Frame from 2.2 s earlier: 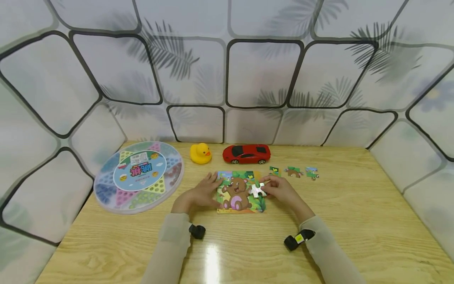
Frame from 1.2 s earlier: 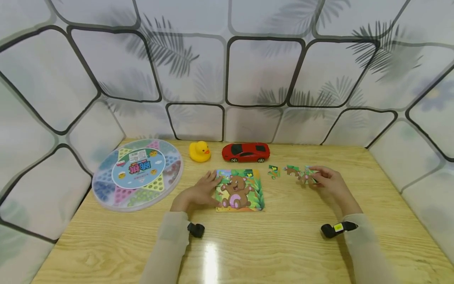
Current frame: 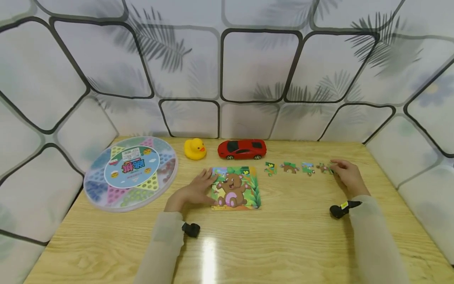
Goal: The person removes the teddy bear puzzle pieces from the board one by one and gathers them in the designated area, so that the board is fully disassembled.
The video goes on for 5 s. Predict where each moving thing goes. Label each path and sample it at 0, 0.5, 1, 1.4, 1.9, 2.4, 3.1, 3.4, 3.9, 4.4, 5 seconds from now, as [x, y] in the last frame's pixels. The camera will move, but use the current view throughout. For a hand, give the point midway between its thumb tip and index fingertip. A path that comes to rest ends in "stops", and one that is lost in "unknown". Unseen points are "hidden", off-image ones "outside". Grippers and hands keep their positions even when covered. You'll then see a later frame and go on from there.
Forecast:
right hand: [331, 162] [331, 163] [332, 163] [327, 160] [306, 158] [270, 164] [238, 178] [237, 180] [236, 182] stops

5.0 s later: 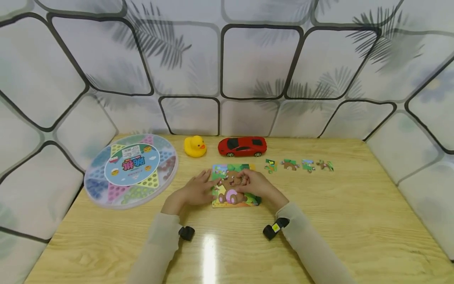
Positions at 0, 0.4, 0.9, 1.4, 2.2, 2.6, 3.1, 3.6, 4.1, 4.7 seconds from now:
brown jigsaw piece with bear chest: [235, 183] [235, 183] [235, 183] [235, 183] [235, 181] [236, 182] [238, 184] [250, 181] [272, 182] [276, 186]
right hand: [236, 183] [236, 184] [236, 183] [236, 183] [239, 179] [239, 179] [240, 177] [255, 172] [276, 177] [279, 180]

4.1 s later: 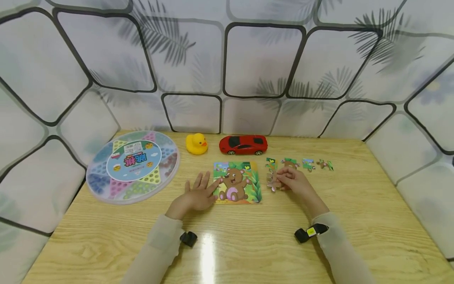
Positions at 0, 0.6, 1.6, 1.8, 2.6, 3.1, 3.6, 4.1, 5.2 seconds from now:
right hand: [277, 175] [279, 179] [280, 177] [279, 176] [246, 178] [229, 180] stops

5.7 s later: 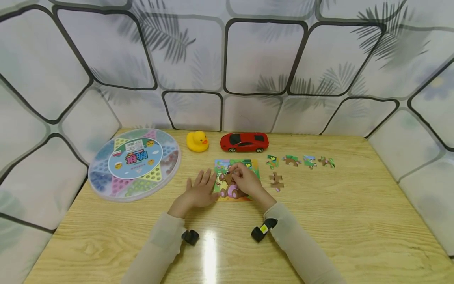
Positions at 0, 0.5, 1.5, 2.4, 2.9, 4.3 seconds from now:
jigsaw piece with bear arm and yellow patch: [225, 178] [225, 179] [226, 179] [243, 175] [283, 170] [292, 175]
right hand: [231, 173] [232, 172] [233, 174] [251, 170] [290, 166] [302, 170]

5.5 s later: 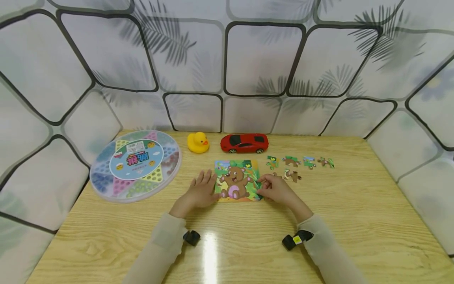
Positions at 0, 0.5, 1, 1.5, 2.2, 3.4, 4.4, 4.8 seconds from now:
green leafy corner jigsaw piece: [254, 193] [254, 193] [254, 193] [253, 191] [253, 190] [291, 179] [312, 179] [313, 180]
left hand: [219, 183] [229, 187] [233, 197] stops
right hand: [257, 187] [254, 189] [254, 190] [255, 189] [256, 187] [296, 175] [317, 175] [318, 176]

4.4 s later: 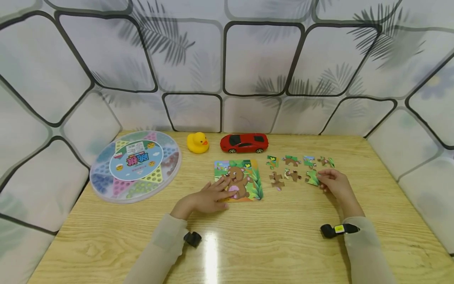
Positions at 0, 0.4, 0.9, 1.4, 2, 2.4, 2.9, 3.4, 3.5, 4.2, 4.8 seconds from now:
right hand: [317, 174] [318, 175] [317, 174] [300, 171] [262, 183] [244, 190] stops

